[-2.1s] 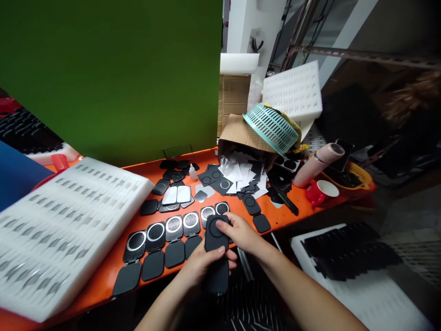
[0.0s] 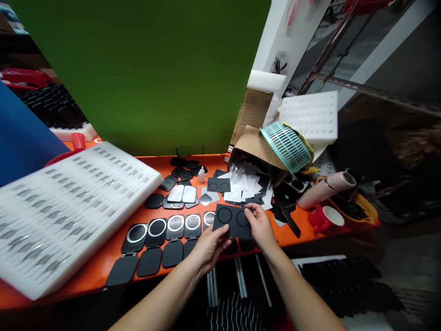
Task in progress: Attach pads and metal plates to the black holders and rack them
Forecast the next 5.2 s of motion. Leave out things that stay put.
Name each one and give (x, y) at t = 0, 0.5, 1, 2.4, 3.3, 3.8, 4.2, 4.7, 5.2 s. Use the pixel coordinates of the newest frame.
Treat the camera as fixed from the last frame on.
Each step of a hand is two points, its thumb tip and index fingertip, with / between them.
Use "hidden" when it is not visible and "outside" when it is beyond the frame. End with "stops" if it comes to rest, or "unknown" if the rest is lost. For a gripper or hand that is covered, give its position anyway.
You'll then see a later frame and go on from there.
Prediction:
pad sheet with white backing: (233, 222) (210, 237) (222, 277) (241, 265) (240, 266) (240, 266) (240, 267) (239, 268) (230, 242)
black adhesive pad: (242, 222) (225, 242) (230, 244) (246, 201) (227, 220) stops
black adhesive pad: (223, 219) (206, 234) (214, 268) hidden hidden hidden hidden hidden (227, 240)
left hand: (227, 225)/(226, 222) (212, 242)/(211, 238) (218, 278)/(226, 266) (232, 272)/(236, 264) (234, 267)/(236, 260) (235, 267)/(235, 261) (235, 267)/(234, 261) (233, 269)/(233, 262) (228, 249)/(231, 244)
right hand: (249, 210)/(247, 205) (232, 240)/(225, 243) (235, 252)/(230, 250) (241, 223)/(248, 208) (234, 223)/(234, 224) (234, 223)/(234, 224) (233, 223)/(233, 224) (230, 221)/(232, 223) (247, 214)/(243, 212)

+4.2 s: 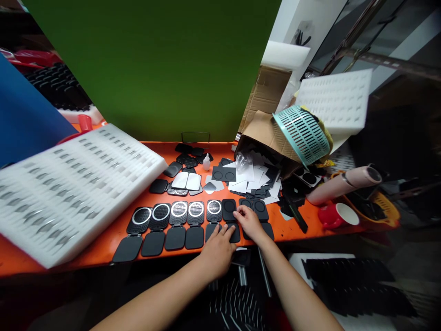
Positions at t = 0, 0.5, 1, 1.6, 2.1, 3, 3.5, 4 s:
pad sheet with white backing: (240, 257) (240, 257) (232, 233) (207, 257) (203, 250) (219, 259) stops
black adhesive pad: hidden hidden (229, 230) (208, 254) (205, 248) (230, 190) (214, 211) (213, 211)
left hand: (236, 255)/(235, 250) (233, 257)/(234, 250) (229, 239)/(232, 234) (210, 262)/(216, 259) (209, 253)/(211, 254) (216, 249)/(215, 251) (218, 250)/(220, 245) (217, 247)/(220, 246)
right hand: (236, 213)/(236, 214) (234, 210)/(235, 213) (251, 205)/(248, 202) (218, 251)/(212, 244) (215, 246)/(213, 239) (225, 215)/(229, 197) (221, 209)/(222, 207) (219, 209)/(219, 208)

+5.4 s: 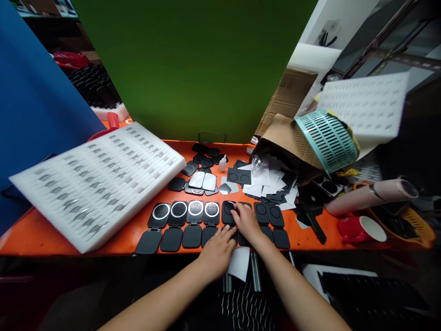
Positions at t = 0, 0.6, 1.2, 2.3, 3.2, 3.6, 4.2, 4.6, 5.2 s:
pad sheet with white backing: (239, 263) (240, 266) (202, 184) (182, 187) stops
pad sheet with white backing: (239, 176) (239, 176) (237, 172) (215, 254) (216, 264) (213, 265) (223, 253) stops
black adhesive pad: hidden hidden hidden (212, 244) (215, 234) (218, 236) (211, 213) stops
left hand: (233, 248)/(236, 248) (233, 249)/(237, 248) (197, 185)/(198, 179) (204, 252)/(208, 255) (203, 265)/(211, 259) (200, 265)/(206, 262) (218, 253)/(222, 252) (216, 251)/(222, 248) (217, 249)/(222, 247)
right hand: (234, 211)/(233, 210) (237, 195)/(235, 195) (243, 179)/(241, 179) (250, 213)/(243, 215) (226, 237)/(226, 239) (221, 241)/(224, 243) (217, 212)/(220, 214) stops

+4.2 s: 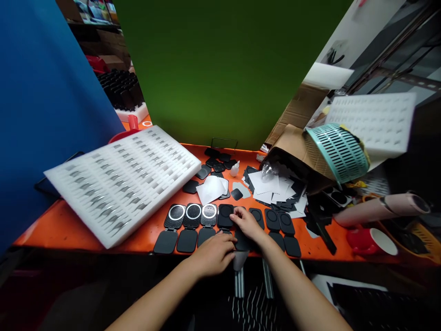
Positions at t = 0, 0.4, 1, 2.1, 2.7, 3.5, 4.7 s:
pad sheet with white backing: (240, 256) (239, 255) (240, 254) (239, 254) (238, 241) (225, 237) (224, 201)
black adhesive pad: hidden hidden hidden hidden hidden (227, 253) (228, 220)
left hand: (236, 256)/(239, 255) (233, 253)/(238, 251) (234, 252)/(238, 250) (234, 251)/(238, 249) (230, 235)/(231, 244) (224, 229)/(225, 232) (222, 196)/(218, 207)
right hand: (232, 216)/(234, 217) (231, 216)/(233, 218) (231, 216)/(232, 218) (229, 216)/(230, 219) (235, 211)/(232, 209) (231, 243)/(223, 240) (238, 211)/(232, 209)

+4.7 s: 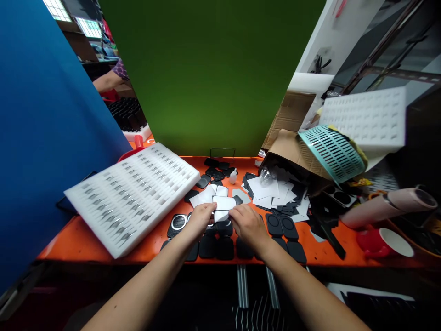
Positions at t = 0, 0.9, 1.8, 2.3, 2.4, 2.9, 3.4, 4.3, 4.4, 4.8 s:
pad sheet with white backing: (223, 209) (193, 189) stops
black adhesive pad: (224, 226) (209, 222) stops
left hand: (217, 203)/(215, 214) (206, 257)/(213, 244) (206, 258)/(212, 243) unknown
right hand: (233, 217)/(228, 215) (215, 220)/(218, 223) (214, 220)/(217, 224) (214, 220)/(217, 223) (214, 220)/(217, 223) (214, 220)/(216, 223) (212, 220)/(215, 221) (192, 205)/(202, 186) (192, 205)/(203, 186) (201, 200)/(204, 188)

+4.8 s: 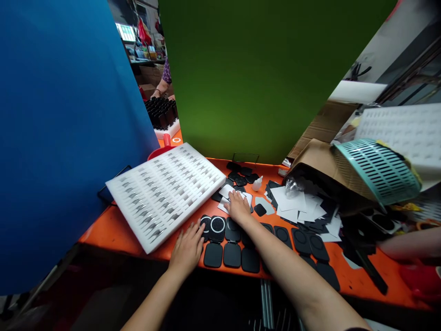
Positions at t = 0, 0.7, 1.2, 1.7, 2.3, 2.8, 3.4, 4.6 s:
pad sheet with white backing: hidden hidden hidden hidden (285, 201) (260, 270) (235, 274) (227, 270)
black adhesive pad: hidden hidden hidden hidden (284, 195) (258, 261) (274, 235) (216, 229)
left hand: (201, 238)/(206, 224) (199, 236)/(199, 223) (208, 243)/(209, 230) (240, 264)/(245, 250) (253, 261)/(253, 245) (257, 256)/(257, 250) (226, 269)/(227, 273) (217, 263)/(220, 262)
right hand: (226, 204)/(229, 192) (222, 230)/(220, 217) (282, 206)/(286, 200) (281, 209)/(280, 202) (294, 214)/(286, 207) (264, 254)/(255, 245) (285, 233)/(275, 232) (222, 228)/(225, 230)

